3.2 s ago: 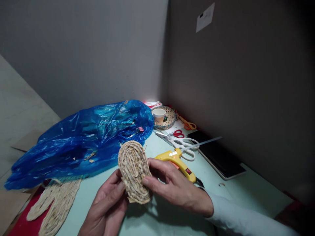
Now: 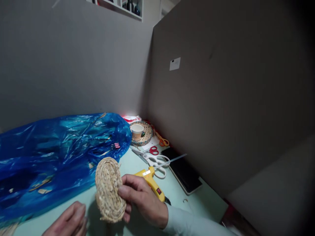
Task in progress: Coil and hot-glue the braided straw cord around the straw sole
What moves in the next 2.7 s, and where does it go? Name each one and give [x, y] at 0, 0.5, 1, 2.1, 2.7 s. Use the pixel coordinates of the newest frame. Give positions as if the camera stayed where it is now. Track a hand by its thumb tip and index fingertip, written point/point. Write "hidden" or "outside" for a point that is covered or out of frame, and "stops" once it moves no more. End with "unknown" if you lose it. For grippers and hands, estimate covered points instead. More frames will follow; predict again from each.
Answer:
oval coiled straw sole: [110, 189] [83, 220] [39, 198] [71, 206] [28, 219]
yellow hot glue gun: [150, 180] [150, 180] [145, 180] [146, 197] [146, 197]
white-handled scissors: [153, 161] [153, 161] [153, 161] hidden [144, 158]
right hand: [117, 189]/[118, 195] [98, 215]/[99, 227] [151, 186]/[153, 185] unknown

